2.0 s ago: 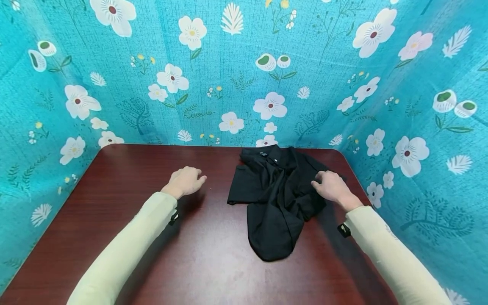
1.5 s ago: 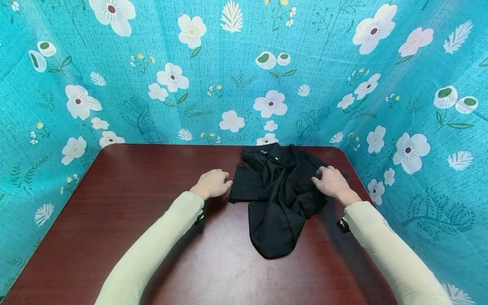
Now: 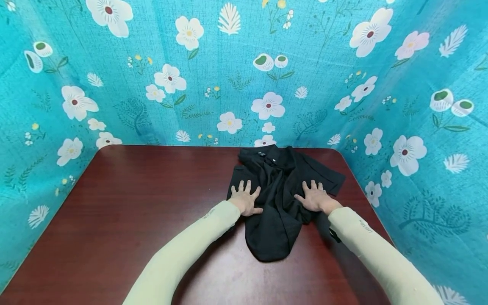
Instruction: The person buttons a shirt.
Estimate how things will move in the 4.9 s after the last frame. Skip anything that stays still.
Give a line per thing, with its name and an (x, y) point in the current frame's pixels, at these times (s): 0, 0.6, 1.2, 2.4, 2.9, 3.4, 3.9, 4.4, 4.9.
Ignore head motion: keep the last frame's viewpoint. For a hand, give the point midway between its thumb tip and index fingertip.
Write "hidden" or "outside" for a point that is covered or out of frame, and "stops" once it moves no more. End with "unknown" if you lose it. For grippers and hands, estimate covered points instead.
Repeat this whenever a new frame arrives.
black short-sleeved button shirt: (278, 195) (273, 197) (265, 199) (242, 200) (236, 199) stops
right hand: (304, 189) (299, 190) (290, 191) (268, 190) (262, 189) (259, 188) (260, 184) (262, 185) (268, 186)

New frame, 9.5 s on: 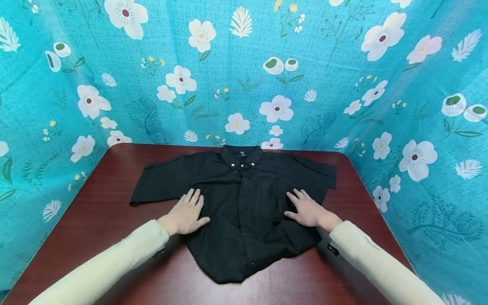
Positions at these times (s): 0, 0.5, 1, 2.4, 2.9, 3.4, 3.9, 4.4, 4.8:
left hand: (210, 207) (219, 227) (215, 224) (222, 253) (214, 247) (207, 256) (210, 272) (217, 260) (224, 252)
right hand: (290, 202) (284, 213) (286, 219) (277, 227) (283, 260) (290, 254) (279, 265) (282, 250) (280, 251)

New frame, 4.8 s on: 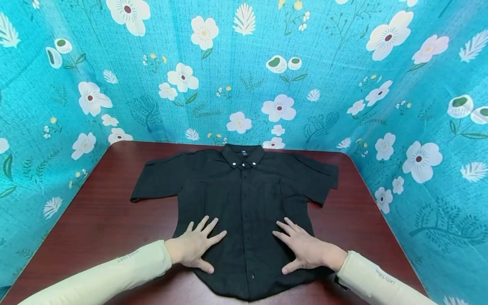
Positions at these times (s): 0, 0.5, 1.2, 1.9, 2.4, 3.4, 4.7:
left hand: (225, 252) (220, 257) (234, 183) (243, 163) (244, 166) stops
right hand: (281, 251) (286, 250) (263, 198) (252, 165) (248, 164) (254, 164) (252, 161)

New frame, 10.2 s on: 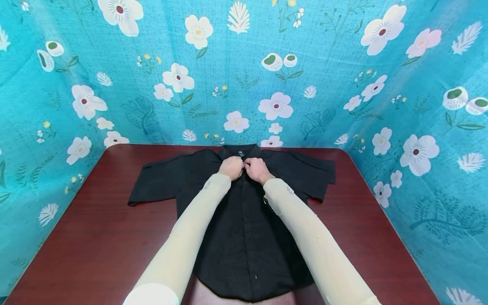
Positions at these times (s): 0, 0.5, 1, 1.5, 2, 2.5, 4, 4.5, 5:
left hand: (245, 170) (246, 167) (244, 166) (248, 163) (247, 165) (247, 166) (244, 176) (249, 183) (247, 182)
right hand: (248, 165) (247, 166) (248, 165) (252, 168) (249, 168) (248, 168) (253, 174) (254, 179) (254, 180)

